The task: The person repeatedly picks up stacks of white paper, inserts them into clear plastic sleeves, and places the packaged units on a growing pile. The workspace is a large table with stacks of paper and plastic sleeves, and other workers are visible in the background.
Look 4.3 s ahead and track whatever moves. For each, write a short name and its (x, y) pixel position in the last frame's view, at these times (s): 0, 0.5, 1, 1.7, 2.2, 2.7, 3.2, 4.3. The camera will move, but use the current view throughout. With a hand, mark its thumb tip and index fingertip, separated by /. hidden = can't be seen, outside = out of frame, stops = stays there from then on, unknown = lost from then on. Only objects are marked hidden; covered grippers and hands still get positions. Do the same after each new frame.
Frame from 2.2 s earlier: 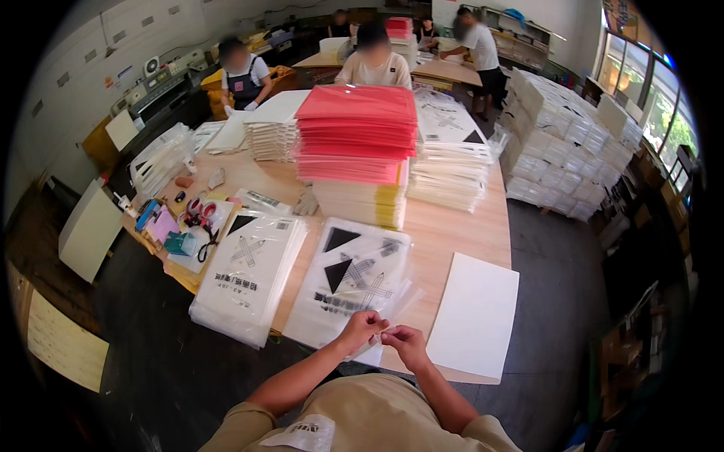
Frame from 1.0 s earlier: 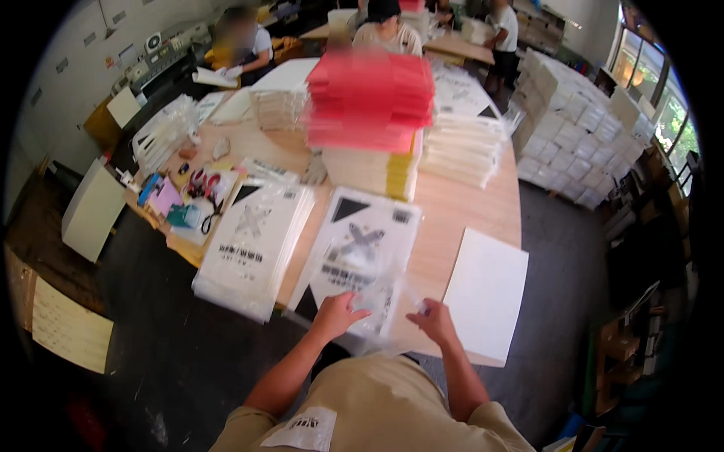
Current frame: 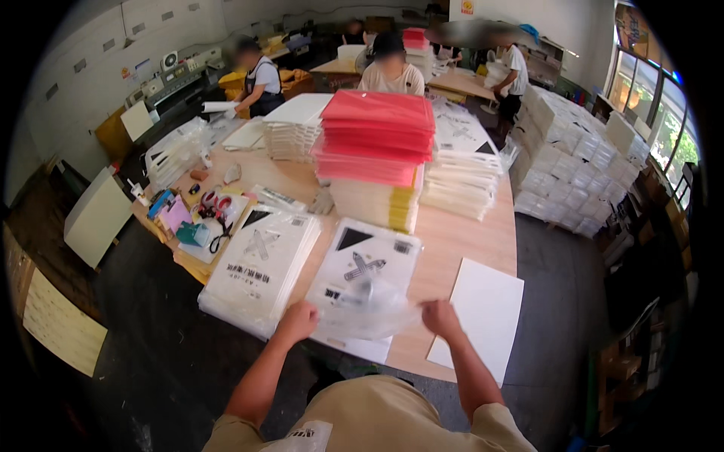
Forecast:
clear printed plastic sleeve: (366, 307) (368, 265) (371, 289) (372, 273) (373, 267) (367, 280) stops
thin stack of white paper: (482, 318) (482, 318) (482, 318) (482, 318) (482, 318) (482, 318) (482, 318) (502, 337)
left hand: (314, 303)/(312, 303) (308, 294)/(310, 292) (335, 285)/(343, 281) (343, 262)/(352, 259) (342, 292)/(350, 287) (342, 326)/(350, 299) (366, 393)/(376, 383) (440, 375)/(430, 373)
right hand: (430, 303)/(420, 298) (423, 293)/(416, 288) (405, 324)/(405, 319) (388, 293)/(388, 285) (387, 318)/(393, 317) (388, 348)/(404, 334) (466, 375)/(484, 366) (507, 367)/(506, 362)

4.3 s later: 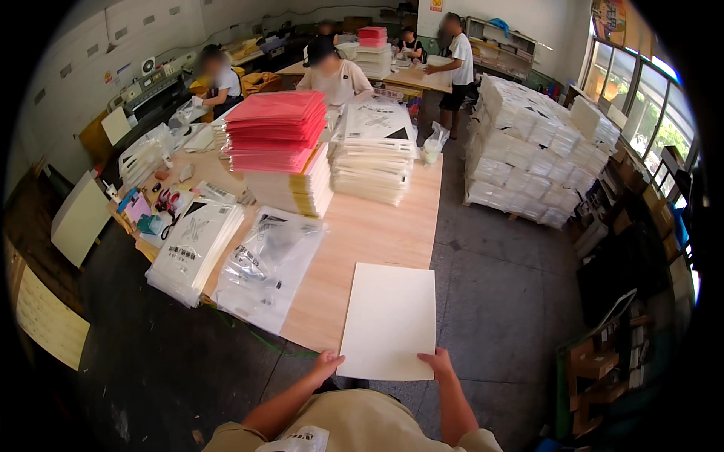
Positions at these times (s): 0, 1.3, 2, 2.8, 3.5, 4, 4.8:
clear printed plastic sleeve: (262, 255) (262, 255) (262, 255) (262, 255) (253, 274) (270, 292) (268, 293)
thin stack of white paper: (390, 320) (345, 336) (294, 328) (294, 327) (260, 352) (286, 297) (269, 299)
left hand: (343, 356)/(337, 354) (298, 398)/(302, 363) (267, 380)/(270, 336) (235, 335)/(239, 300) (241, 323)/(240, 320) (242, 366)/(243, 364) (237, 346)/(241, 339)
right hand: (418, 355)/(420, 350) (319, 388)/(338, 371) (286, 386)/(299, 366) (265, 369)/(271, 364) (259, 387)/(272, 381) (275, 327)/(282, 322) (277, 311)/(290, 302)

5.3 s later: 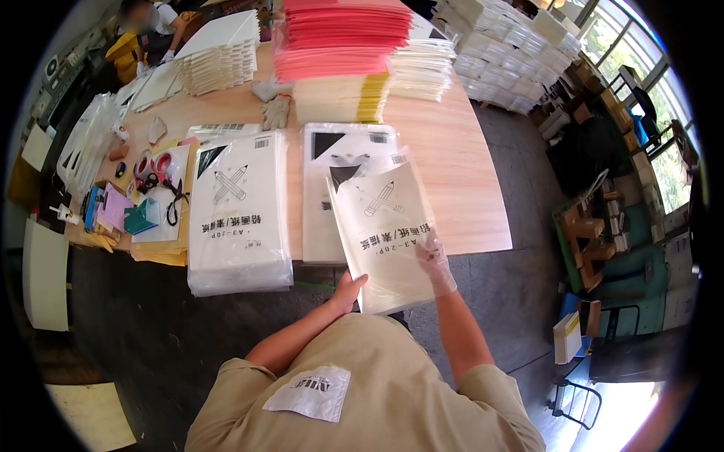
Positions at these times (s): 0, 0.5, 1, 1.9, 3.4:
clear printed plastic sleeve: (385, 229) (376, 228) (375, 233) (309, 105) (246, 215)
thin stack of white paper: (385, 235) (375, 232) (376, 235) (300, 122) (242, 209)
left hand: (367, 275)/(367, 269) (345, 256)/(347, 252) (334, 277)/(336, 275) (187, 27)/(198, 26) (217, 268)/(192, 264)
right hand: (417, 246)/(423, 228) (413, 298)/(414, 283) (432, 287)/(428, 294) (441, 17)/(428, 18) (280, 252)/(292, 221)

